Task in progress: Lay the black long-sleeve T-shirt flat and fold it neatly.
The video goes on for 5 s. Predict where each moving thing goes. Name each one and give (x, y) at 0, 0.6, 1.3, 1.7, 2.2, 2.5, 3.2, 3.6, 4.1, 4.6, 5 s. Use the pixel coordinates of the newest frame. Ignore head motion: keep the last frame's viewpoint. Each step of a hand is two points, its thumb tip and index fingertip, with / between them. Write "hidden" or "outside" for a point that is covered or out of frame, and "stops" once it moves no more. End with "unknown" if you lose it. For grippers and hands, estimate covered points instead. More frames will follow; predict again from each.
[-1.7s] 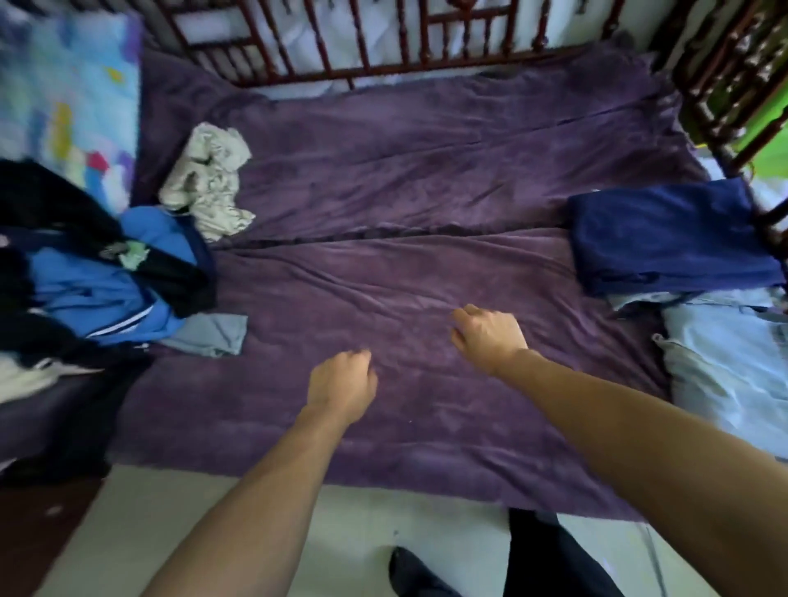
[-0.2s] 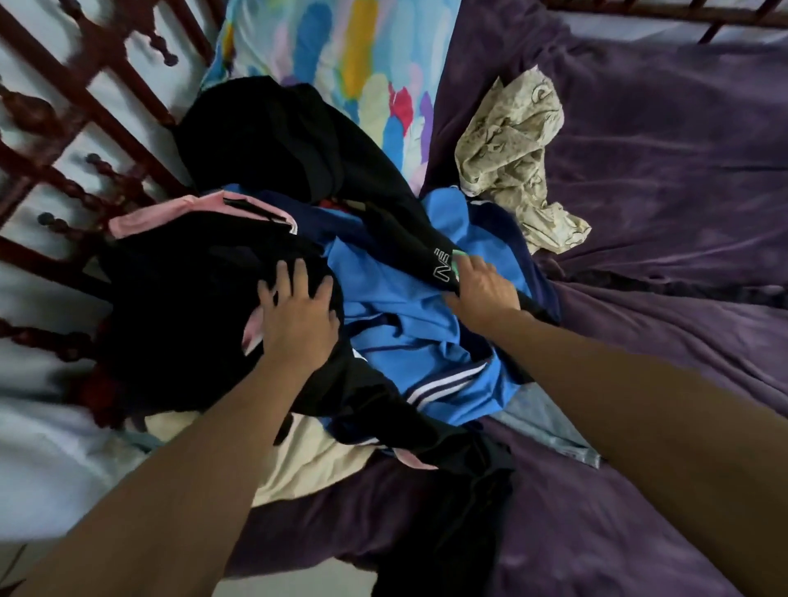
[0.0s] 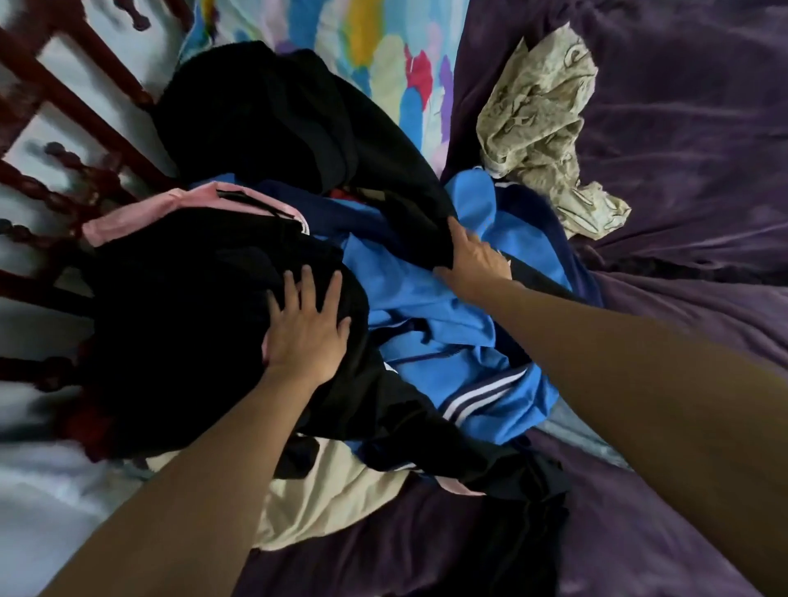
black long-sleeve T-shirt with printed graphics: (339, 148) (454, 214) outside outside outside outside hidden hidden hidden hidden outside
left hand: (346, 315)/(332, 268) (409, 317)/(396, 299) (730, 497)/(710, 472) (661, 402)/(662, 380) outside outside outside unknown
right hand: (443, 269)/(454, 230) (649, 337)/(677, 356) outside (737, 544)/(745, 487) outside outside outside unknown

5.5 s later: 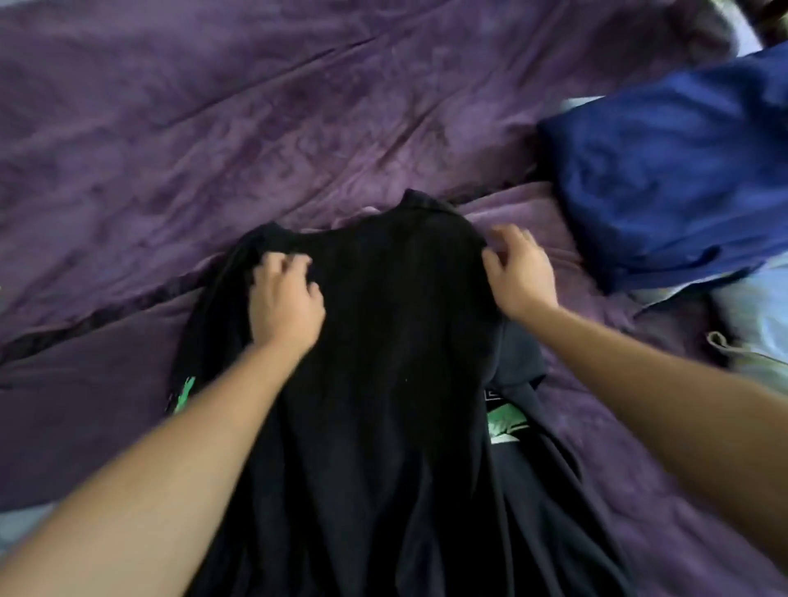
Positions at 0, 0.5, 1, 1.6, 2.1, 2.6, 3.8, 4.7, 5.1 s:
black long-sleeve T-shirt with printed graphics: (382, 425) (410, 419) (433, 422) (452, 411) (372, 476) (358, 491) (413, 474) (419, 462) (361, 485)
left hand: (313, 284)/(307, 260) (419, 319)/(423, 288) (459, 262)/(469, 239) (460, 241)/(466, 214) (234, 265)/(244, 255) (359, 439)/(338, 379) (446, 263)/(407, 239) (358, 443)/(376, 395) (241, 424)/(256, 390)
right hand: (489, 252)/(492, 235) (671, 372)/(685, 356) (578, 386)/(594, 367) (641, 375)/(672, 364) (345, 470)/(353, 435) (451, 585)/(499, 527) (597, 524)/(622, 515) (577, 545)/(604, 487) outside/(545, 561)

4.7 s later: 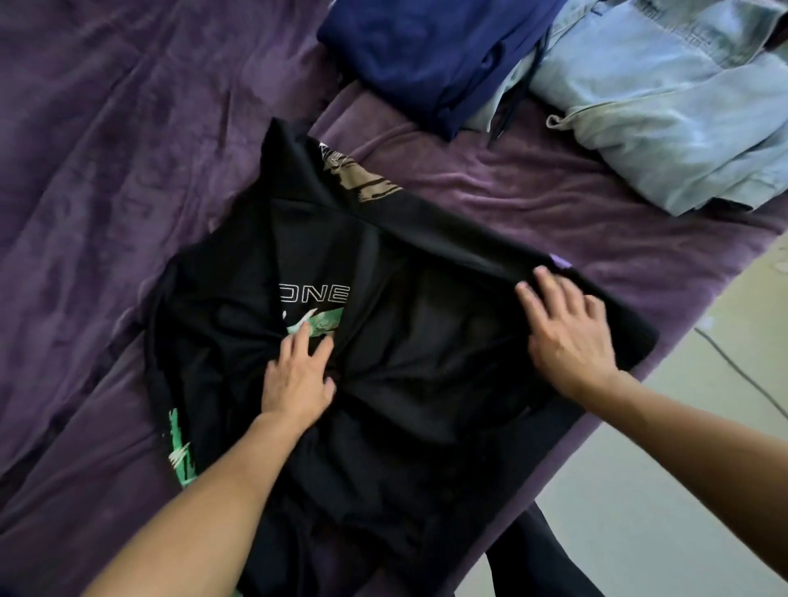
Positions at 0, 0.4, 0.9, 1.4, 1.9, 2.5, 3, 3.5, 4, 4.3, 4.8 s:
black long-sleeve T-shirt with printed graphics: (376, 357) (327, 395) (307, 426) (320, 403) (346, 373) (325, 383) (310, 394) (407, 323) (379, 324) (383, 331) (389, 319)
left hand: (332, 381)/(325, 336) (216, 419)/(214, 387) (228, 468)/(203, 411) (222, 385)/(231, 358) (321, 270)/(310, 240) (118, 470)/(112, 451) (120, 463)/(124, 449) (194, 351)/(188, 339) (394, 466)/(367, 466) (429, 545)/(414, 534) (403, 409)/(400, 399)
right hand: (539, 344)/(531, 287) (533, 397)/(515, 367) (445, 447)/(452, 431) (364, 463)/(402, 423) (518, 421)/(519, 379) (293, 497)/(297, 483) (270, 475)/(257, 492) (398, 167)/(420, 144) (304, 293)/(269, 266) (360, 361)/(328, 344) (375, 178)/(380, 131)

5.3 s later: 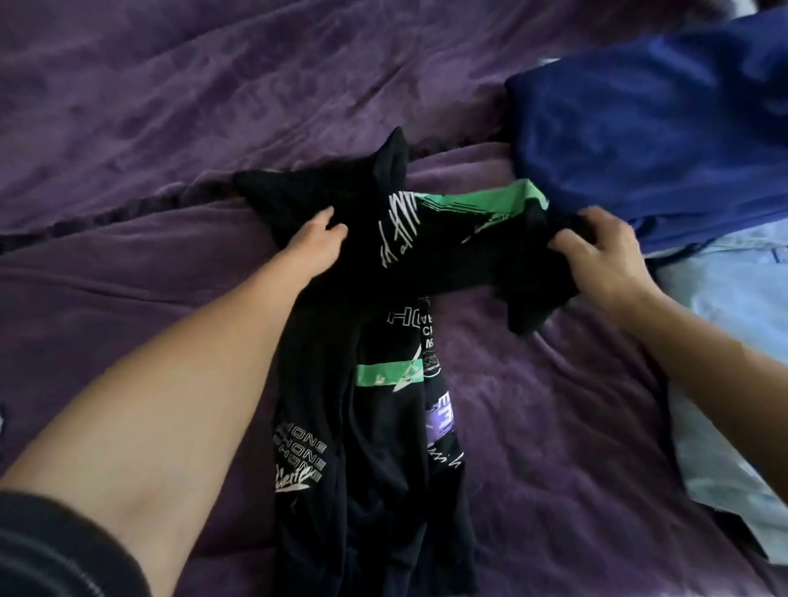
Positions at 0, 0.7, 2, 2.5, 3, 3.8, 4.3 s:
black long-sleeve T-shirt with printed graphics: (369, 351) (340, 387) (350, 377) (337, 401) (335, 426) (304, 461) (321, 329)
left hand: (343, 222)/(333, 205) (302, 374)/(283, 362) (323, 428)/(316, 392) (299, 571)/(301, 541) outside/(341, 536) (290, 589)/(308, 553) (283, 346)/(275, 304)
right hand: (550, 237)/(556, 239) (370, 525)/(409, 491) (390, 474)/(380, 426) (374, 540)/(389, 500) outside/(391, 528) (435, 579)/(431, 535) (380, 349)/(373, 298)

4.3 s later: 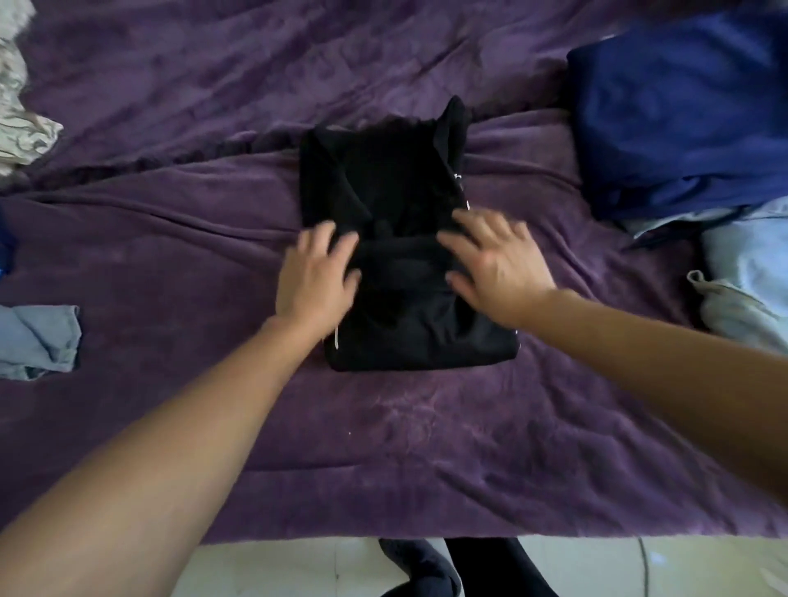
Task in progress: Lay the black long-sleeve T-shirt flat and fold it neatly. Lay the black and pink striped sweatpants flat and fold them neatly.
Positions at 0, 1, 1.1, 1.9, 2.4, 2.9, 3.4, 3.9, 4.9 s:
black long-sleeve T-shirt with printed graphics: (400, 252) (386, 254) (378, 227) (384, 203) (669, 255) outside outside outside outside
left hand: (357, 272)/(352, 234) (341, 338)/(364, 344) (324, 287)/(331, 288) (329, 165)/(309, 148) (599, 190)/(574, 166) (780, 269)/(724, 252) outside/(772, 313) (677, 417)/(652, 387) outside
right hand: (450, 277)/(445, 231) (476, 336)/(445, 321) (475, 272)/(465, 280) (433, 169)/(461, 158) (771, 216)/outside outside outside outside outside

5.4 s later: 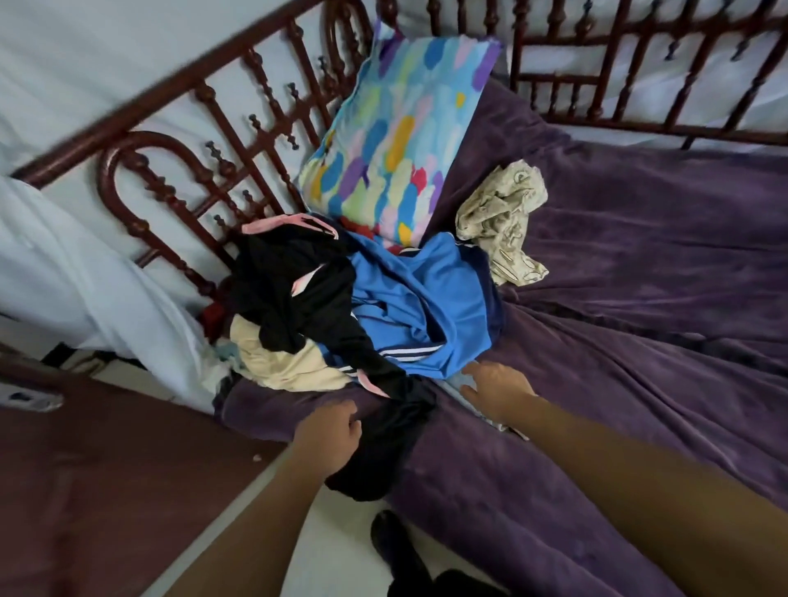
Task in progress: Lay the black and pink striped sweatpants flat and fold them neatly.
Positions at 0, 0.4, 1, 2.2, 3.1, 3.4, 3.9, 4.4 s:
black sweatpants with pink stripes: (314, 302) (314, 302) (327, 276) outside outside outside outside outside
left hand: (358, 417)/(356, 404) (296, 323)/(298, 303) (299, 267)/(295, 265) outside (735, 438)/(715, 413) (623, 473)/(615, 459) (638, 523)/(634, 516) outside
right hand: (457, 383)/(465, 373) (343, 346)/(358, 318) (383, 293)/(385, 276) outside outside (736, 537)/(703, 497) outside outside

